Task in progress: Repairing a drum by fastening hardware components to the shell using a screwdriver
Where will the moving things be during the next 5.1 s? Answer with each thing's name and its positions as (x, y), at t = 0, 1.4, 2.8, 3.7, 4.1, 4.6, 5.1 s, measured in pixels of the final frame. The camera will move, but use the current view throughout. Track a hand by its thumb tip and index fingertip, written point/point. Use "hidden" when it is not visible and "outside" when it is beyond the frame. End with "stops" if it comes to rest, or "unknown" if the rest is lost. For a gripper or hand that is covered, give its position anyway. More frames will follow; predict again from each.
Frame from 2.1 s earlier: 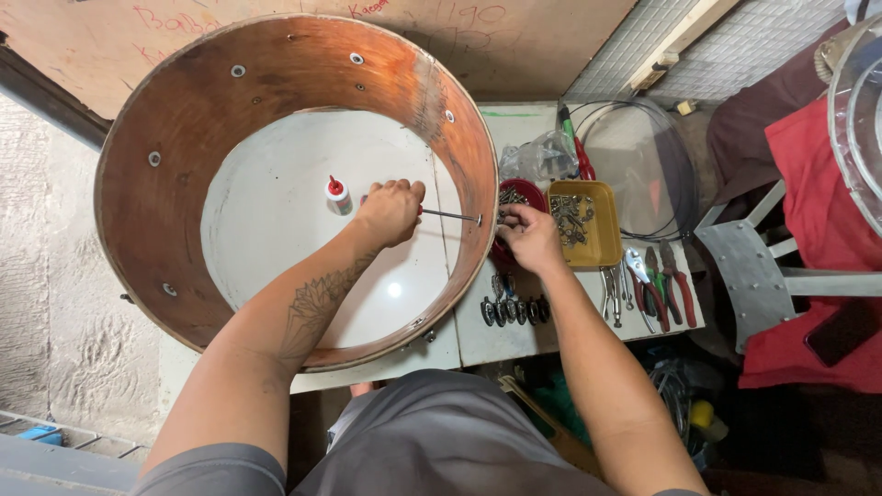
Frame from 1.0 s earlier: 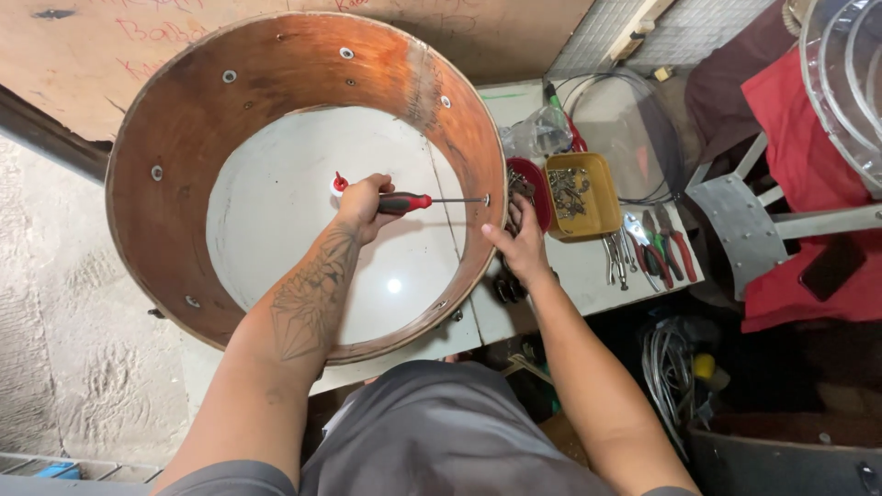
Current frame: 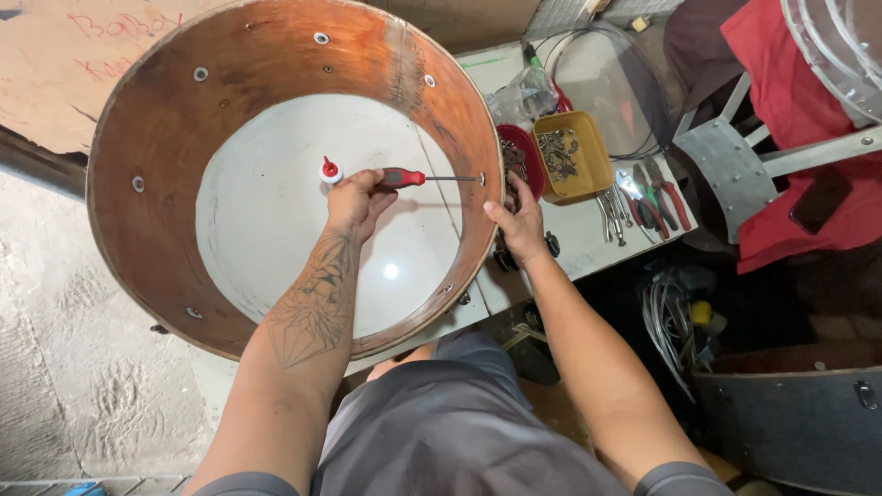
left hand: (381, 171)/(378, 171) (389, 182)/(367, 164) (390, 174)/(373, 167) (392, 175)/(386, 179) (379, 171)/(388, 187) stops

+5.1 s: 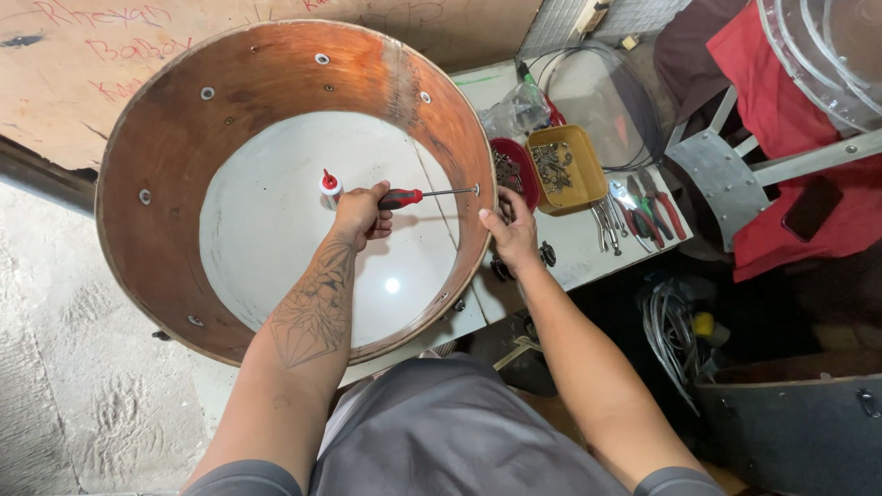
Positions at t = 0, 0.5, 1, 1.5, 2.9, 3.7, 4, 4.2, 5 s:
left hand: (388, 183)/(387, 199) (392, 191)/(377, 182) (387, 189)/(385, 188) (382, 179)/(387, 193) (392, 189)/(388, 185) (392, 180)/(388, 192) (395, 197)/(387, 189) (395, 195)/(387, 184) (392, 184)/(384, 182)

